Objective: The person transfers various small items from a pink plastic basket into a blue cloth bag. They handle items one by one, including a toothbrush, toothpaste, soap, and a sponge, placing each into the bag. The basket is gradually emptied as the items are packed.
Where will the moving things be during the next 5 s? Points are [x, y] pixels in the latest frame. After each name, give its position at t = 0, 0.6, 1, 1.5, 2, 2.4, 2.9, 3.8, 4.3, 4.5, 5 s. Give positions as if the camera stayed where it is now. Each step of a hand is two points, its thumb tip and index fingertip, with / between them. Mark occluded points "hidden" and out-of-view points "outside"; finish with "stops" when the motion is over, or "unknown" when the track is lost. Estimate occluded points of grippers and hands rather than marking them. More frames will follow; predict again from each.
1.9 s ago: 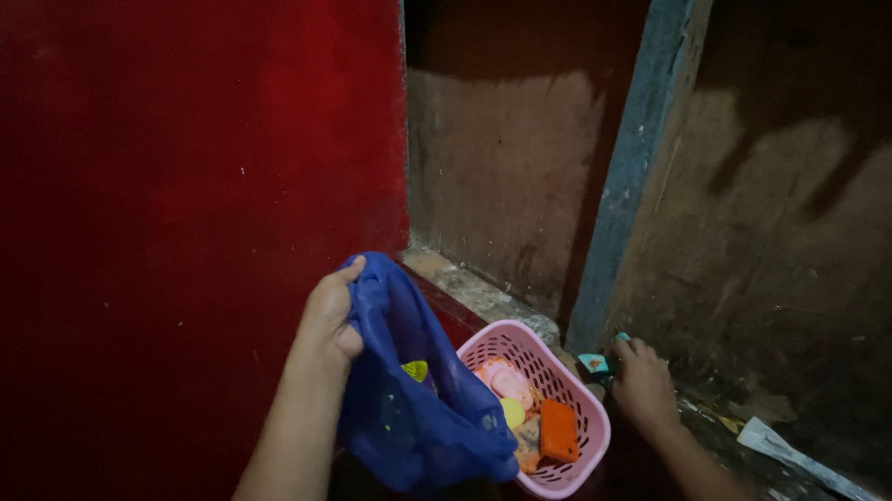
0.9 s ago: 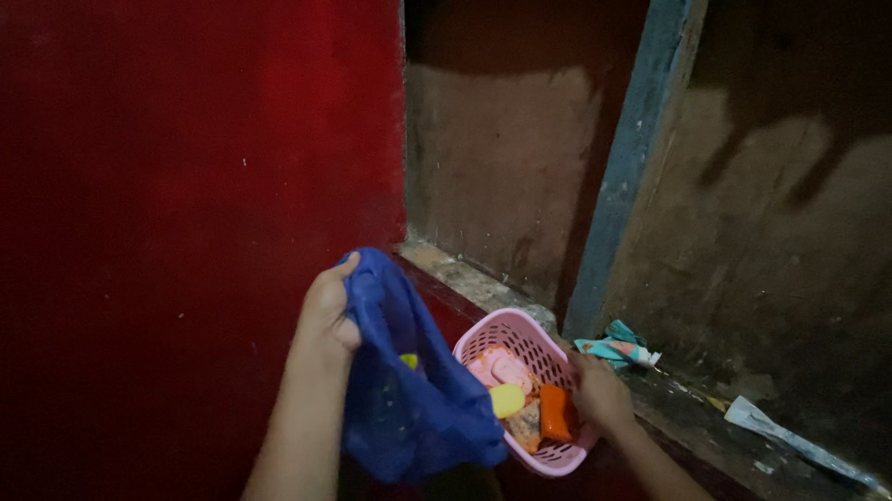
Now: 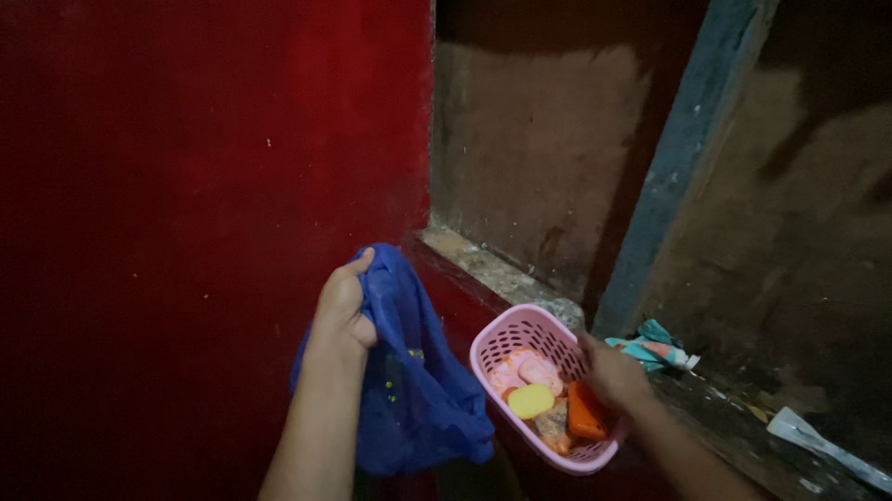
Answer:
blue cloth bag: [410, 376] [431, 372] [416, 372] [446, 371] [409, 372] [436, 383] [454, 396] [459, 399] [460, 400] [458, 400] [442, 403]
dark orange soap bar: [585, 411] [585, 411] [585, 411] [576, 420] [572, 392] [496, 372] [501, 383] stops
left hand: [368, 251]/[395, 258] [375, 250]/[394, 257] [376, 246]/[399, 255] [388, 252]/[406, 259] [369, 252]/[393, 260] [390, 261]/[410, 272] [417, 272]/[435, 283] [420, 273]/[442, 285] [415, 276]/[433, 284] [410, 279]/[431, 287] [409, 280]/[431, 291]
right hand: [577, 365]/[580, 337] [589, 361]/[577, 339] [582, 394]/[576, 363] [586, 464]/[565, 401] [548, 390]/[552, 382] [494, 359]/[511, 350] [570, 445]/[566, 420] [540, 429]/[547, 411] [537, 433]/[543, 413] [534, 431]/[541, 406] [534, 429]/[547, 414]

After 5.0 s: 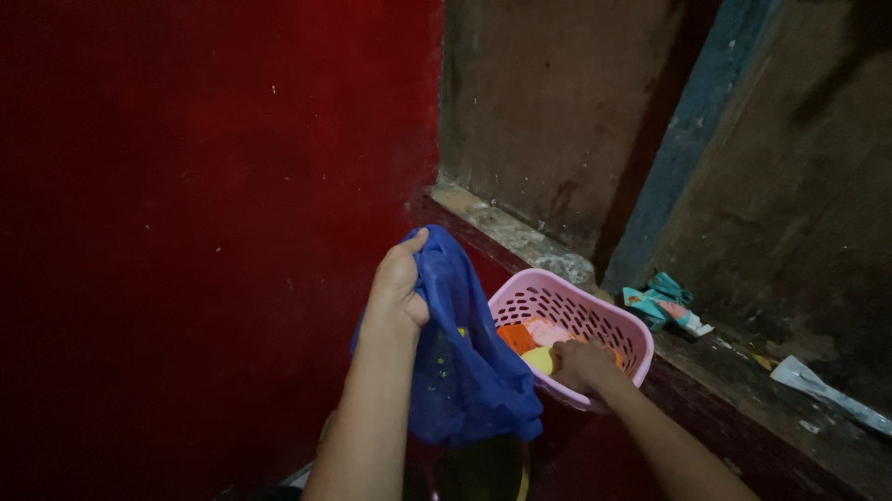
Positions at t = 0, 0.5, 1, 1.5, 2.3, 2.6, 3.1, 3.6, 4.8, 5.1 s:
blue cloth bag: [460, 351] [478, 356] [475, 356] [481, 354] [489, 351] [490, 352] [469, 336] [465, 342] stops
grey-orange soap scrap: hidden hidden hidden hidden [559, 336] [516, 316] hidden hidden hidden hidden
left hand: [425, 231]/[447, 242] [434, 236]/[451, 247] [436, 235]/[456, 245] [443, 235]/[461, 247] [466, 228]/[479, 239] [482, 223]/[489, 237] [452, 223]/[463, 236] [446, 227]/[455, 237] [451, 235]/[457, 246] [455, 234]/[461, 246]
right hand: [545, 378]/[558, 364] [550, 384]/[553, 374] [550, 382]/[555, 374] [558, 385]/[565, 377] [540, 299]/[536, 319] [507, 280]/[499, 305] [439, 381]/[433, 387] [586, 341]/[583, 334] [560, 379]/[573, 365] [563, 380]/[578, 355]

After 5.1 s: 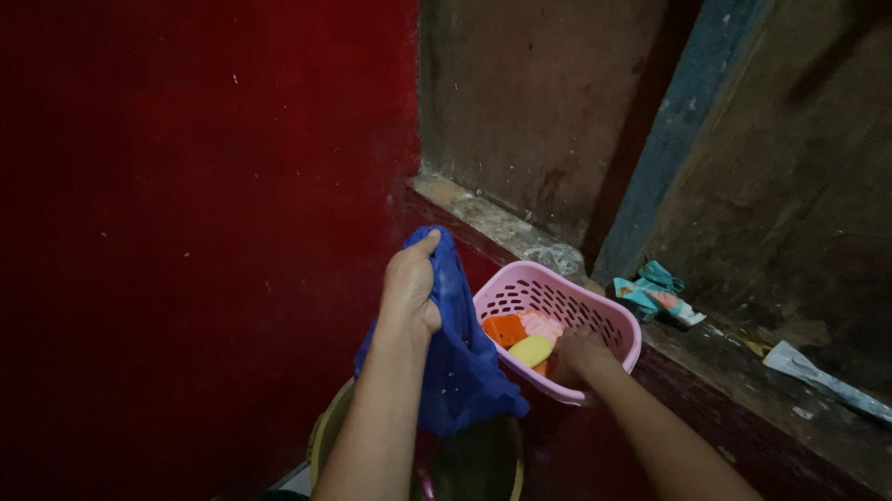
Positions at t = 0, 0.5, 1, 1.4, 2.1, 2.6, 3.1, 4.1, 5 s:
blue cloth bag: [454, 351] [453, 350] [453, 351] [446, 352] [457, 355] [459, 357] [465, 359] [471, 361] [460, 360]
left hand: [436, 232]/[442, 246] [437, 232]/[443, 246] [431, 231]/[439, 242] [428, 233]/[435, 244] [434, 236]/[442, 248] [444, 240]/[448, 251] [450, 236]/[454, 251] [455, 234]/[464, 248] [445, 235]/[451, 246]
right hand: [552, 376]/[568, 349] [544, 373]/[567, 340] [547, 371]/[562, 341] [544, 369]/[555, 344] [545, 384]/[552, 378] [532, 373]/[535, 376] [535, 373]/[528, 374] [546, 381]/[545, 369] [561, 356]/[546, 349]

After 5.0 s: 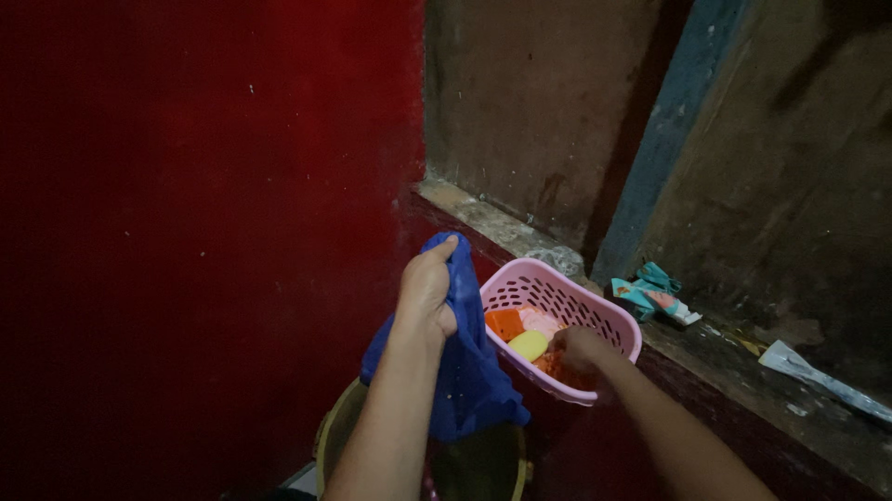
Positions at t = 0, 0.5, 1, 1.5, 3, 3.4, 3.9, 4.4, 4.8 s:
left hand: [452, 237]/[458, 248] [456, 236]/[459, 251] [458, 238]/[464, 249] [465, 240]/[468, 253] [452, 243]/[457, 253] [451, 246]/[455, 258] [441, 250]/[445, 260] stops
right hand: [566, 358]/[551, 352] [552, 365]/[550, 358] [562, 378]/[559, 369] [539, 336]/[534, 336] [535, 341]/[534, 342] [533, 376]/[537, 370] [519, 374]/[515, 339] [527, 358]/[564, 343] [528, 368]/[564, 360]

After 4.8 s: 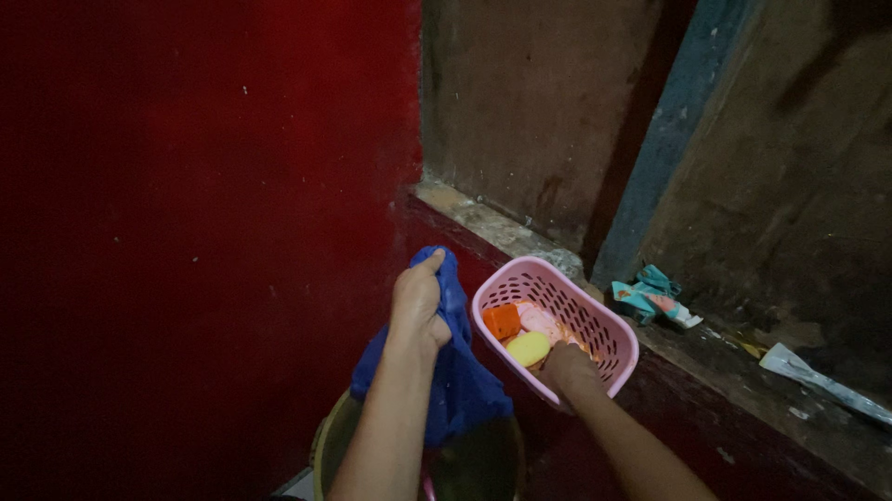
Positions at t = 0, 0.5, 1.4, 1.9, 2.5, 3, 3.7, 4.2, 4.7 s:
blue cloth bag: [457, 366] [466, 365] [479, 362] [476, 365] [469, 372] [443, 375] [474, 389] [490, 417] [463, 424]
soft orange soap lump: hidden hidden [561, 381] [540, 340] [492, 328] hidden hidden hidden hidden
left hand: [439, 250]/[439, 266] [446, 247]/[450, 261] [460, 245]/[459, 262] [467, 246]/[464, 261] [439, 252]/[439, 265] [423, 262]/[421, 272] [451, 279]/[453, 286] [474, 298]/[477, 303] [454, 311]/[459, 313]
right hand: [524, 371]/[560, 362] [527, 379]/[541, 375] [545, 379]/[527, 374] [529, 323]/[515, 321] [480, 321]/[463, 303] [430, 363]/[420, 371] [621, 301]/[613, 290] [586, 419]/[578, 418] [585, 394]/[581, 387]

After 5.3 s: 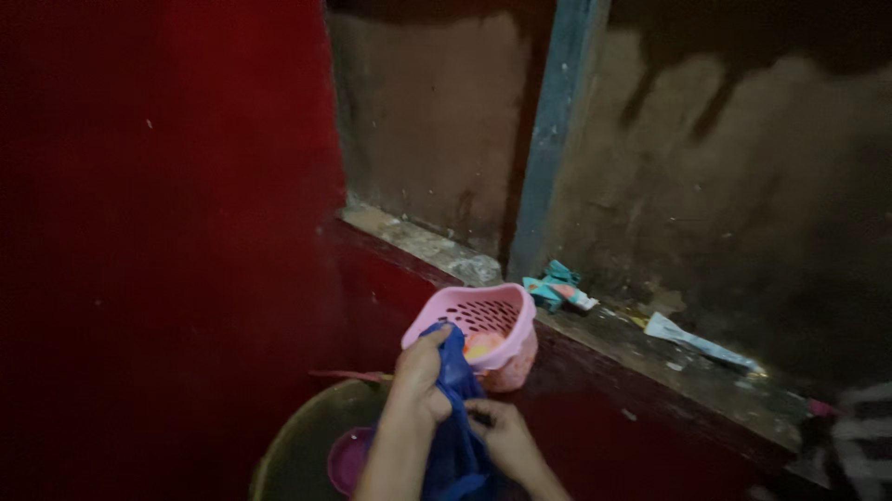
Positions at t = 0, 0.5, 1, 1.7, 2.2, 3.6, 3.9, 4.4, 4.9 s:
blue cloth bag: [457, 429] [530, 439] [582, 431] [571, 439] [524, 438] outside outside outside outside
left hand: [447, 325]/[454, 330] [519, 334]/[531, 331] [572, 322]/[574, 325] [557, 328]/[560, 331] [508, 331]/[516, 336] [285, 463]/[303, 469] [226, 460]/[240, 471] outside outside
right hand: [463, 420]/[456, 410] [528, 466]/[523, 450] [589, 458]/[579, 440] [571, 439]/[566, 439] [538, 442]/[529, 433] outside outside/[275, 497] outside outside

